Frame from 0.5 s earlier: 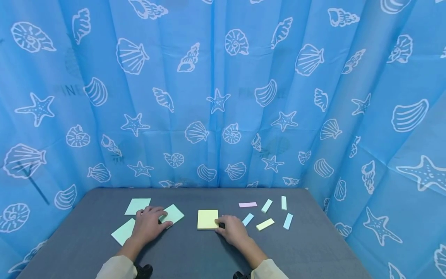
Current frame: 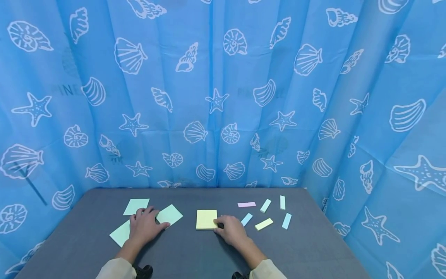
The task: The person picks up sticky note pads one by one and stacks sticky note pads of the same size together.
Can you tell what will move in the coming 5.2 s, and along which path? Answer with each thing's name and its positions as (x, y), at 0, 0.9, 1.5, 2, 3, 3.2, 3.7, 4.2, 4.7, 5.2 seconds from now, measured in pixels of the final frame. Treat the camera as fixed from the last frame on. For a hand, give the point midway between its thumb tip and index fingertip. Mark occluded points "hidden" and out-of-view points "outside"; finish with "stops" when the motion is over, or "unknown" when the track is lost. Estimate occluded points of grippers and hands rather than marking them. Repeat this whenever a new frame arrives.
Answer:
green square sticky note pad: (169, 215) (173, 214) (186, 214) (192, 218) (202, 217) (203, 217) stops
left hand: (168, 218) (168, 210) (181, 211) (188, 213) (203, 221) (205, 222) (207, 221) (206, 223) (205, 227) (199, 222)

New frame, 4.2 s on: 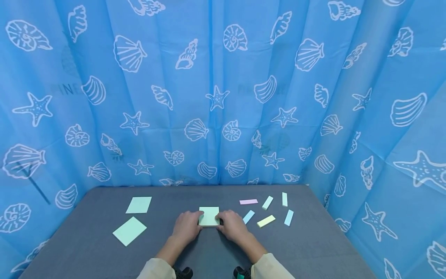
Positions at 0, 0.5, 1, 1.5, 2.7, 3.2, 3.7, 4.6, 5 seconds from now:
green square sticky note pad: (139, 205) (139, 205) (139, 205) (139, 205) (142, 203) (150, 204) (162, 210) (168, 216) (171, 218)
left hand: (208, 221) (207, 225) (201, 220) (176, 210) (148, 209) (155, 211) (166, 218) (174, 225) (177, 228)

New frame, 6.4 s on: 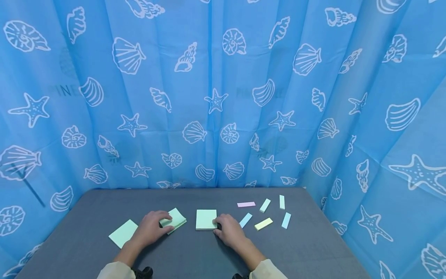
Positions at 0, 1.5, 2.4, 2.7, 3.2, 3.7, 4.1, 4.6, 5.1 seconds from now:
green square sticky note pad: (174, 219) (174, 220) (191, 220) (197, 219) (198, 218) (203, 219) (205, 219) stops
left hand: (177, 224) (170, 215) (186, 212) (190, 214) (196, 219) (202, 223) (204, 224) stops

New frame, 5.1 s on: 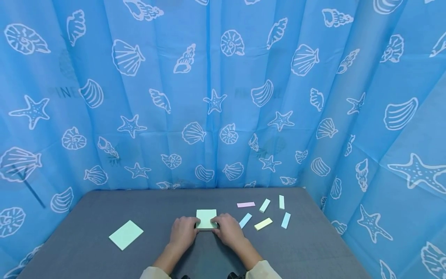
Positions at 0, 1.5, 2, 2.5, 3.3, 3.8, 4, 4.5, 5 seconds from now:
left hand: (204, 227) (175, 232) (155, 234) (141, 235) (138, 227) (138, 229) (137, 231) (128, 238) (125, 236)

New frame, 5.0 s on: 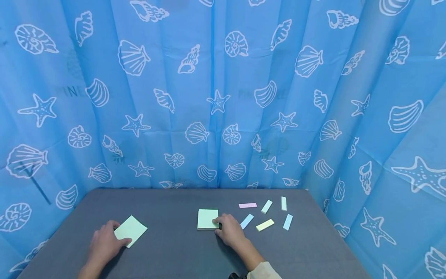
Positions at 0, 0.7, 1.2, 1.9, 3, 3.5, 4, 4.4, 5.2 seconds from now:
green square sticky note pad: (130, 231) (136, 227) (149, 223) (175, 222) (196, 222) (200, 220) (206, 219) (208, 218) (206, 214)
left hand: (128, 234) (132, 224) (142, 219) (170, 218) (193, 217) (199, 221) (204, 221) stops

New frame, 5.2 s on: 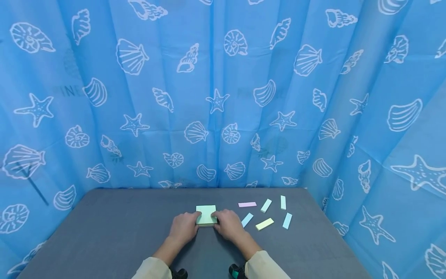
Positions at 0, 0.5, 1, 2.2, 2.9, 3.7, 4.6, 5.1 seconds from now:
green square sticky note pad: (206, 214) (204, 207) (204, 201) stops
narrow blue sticky note pad: (247, 220) (247, 220) (247, 220) (247, 220) (244, 222) (239, 219) (224, 222) (220, 222)
left hand: (205, 220) (201, 214) (201, 209) (204, 215) stops
right hand: (217, 220) (214, 213) (214, 208) (226, 215) (245, 225) (243, 222) (228, 224) (224, 226)

